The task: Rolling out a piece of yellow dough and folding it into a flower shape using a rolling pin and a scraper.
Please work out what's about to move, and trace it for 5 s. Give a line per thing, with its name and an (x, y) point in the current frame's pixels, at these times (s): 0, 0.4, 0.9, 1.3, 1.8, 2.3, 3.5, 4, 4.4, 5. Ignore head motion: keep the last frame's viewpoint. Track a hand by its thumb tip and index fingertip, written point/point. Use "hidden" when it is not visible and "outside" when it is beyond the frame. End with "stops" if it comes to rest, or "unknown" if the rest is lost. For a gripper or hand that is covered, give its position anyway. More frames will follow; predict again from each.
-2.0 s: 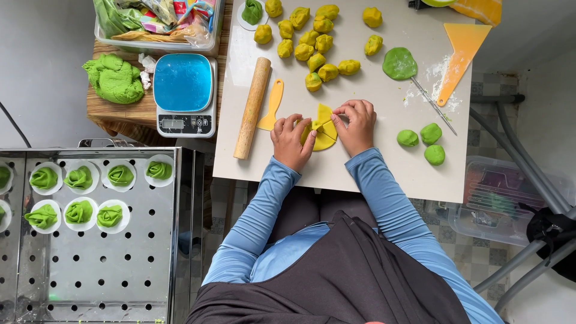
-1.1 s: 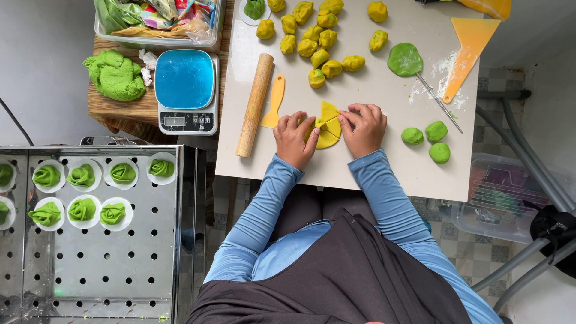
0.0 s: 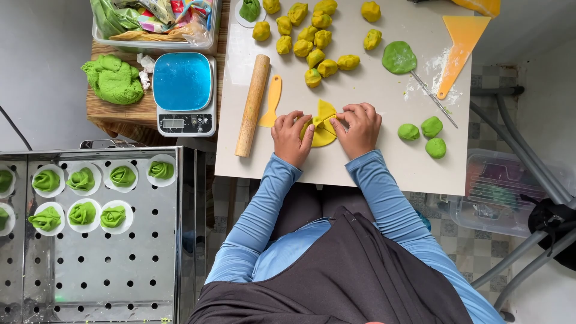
left hand: (312, 126)/(310, 117) (312, 126)/(310, 117) (312, 128)/(311, 117) (329, 127)/(332, 116) (327, 120)/(324, 121) (327, 115)/(326, 114) (324, 113)/(323, 113) (323, 112)/(322, 112) (322, 115)/(324, 103) (322, 113)/(322, 108)
right hand: (333, 117)/(339, 118) (329, 120)/(335, 119) (328, 123)/(334, 122) (329, 124)/(340, 117) (321, 126)/(335, 132) (324, 124)/(331, 127) (322, 119)/(325, 117) (322, 117)/(325, 119) stops

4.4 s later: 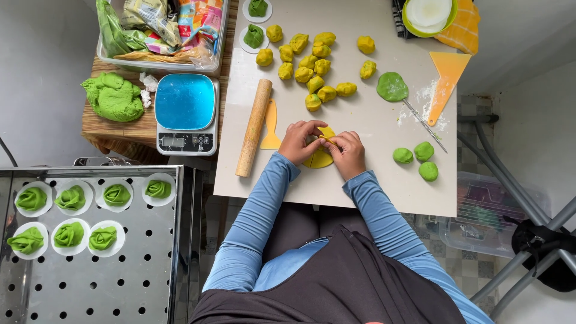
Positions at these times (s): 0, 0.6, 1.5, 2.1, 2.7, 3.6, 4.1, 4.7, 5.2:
right hand: (323, 141)/(327, 143) (324, 141)/(329, 146) (325, 140)/(327, 143) (326, 139)/(328, 131) (325, 140)/(328, 142) (326, 140)/(326, 134) (325, 140)/(328, 138) stops

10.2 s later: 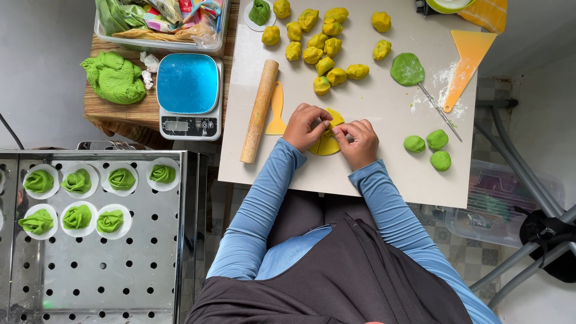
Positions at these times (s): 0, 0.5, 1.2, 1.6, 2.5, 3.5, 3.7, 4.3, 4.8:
right hand: (334, 128)/(336, 131) (333, 127)/(336, 131) (341, 129)/(347, 134) (340, 131)/(348, 136) (337, 125)/(345, 135) (341, 128)/(346, 129) stops

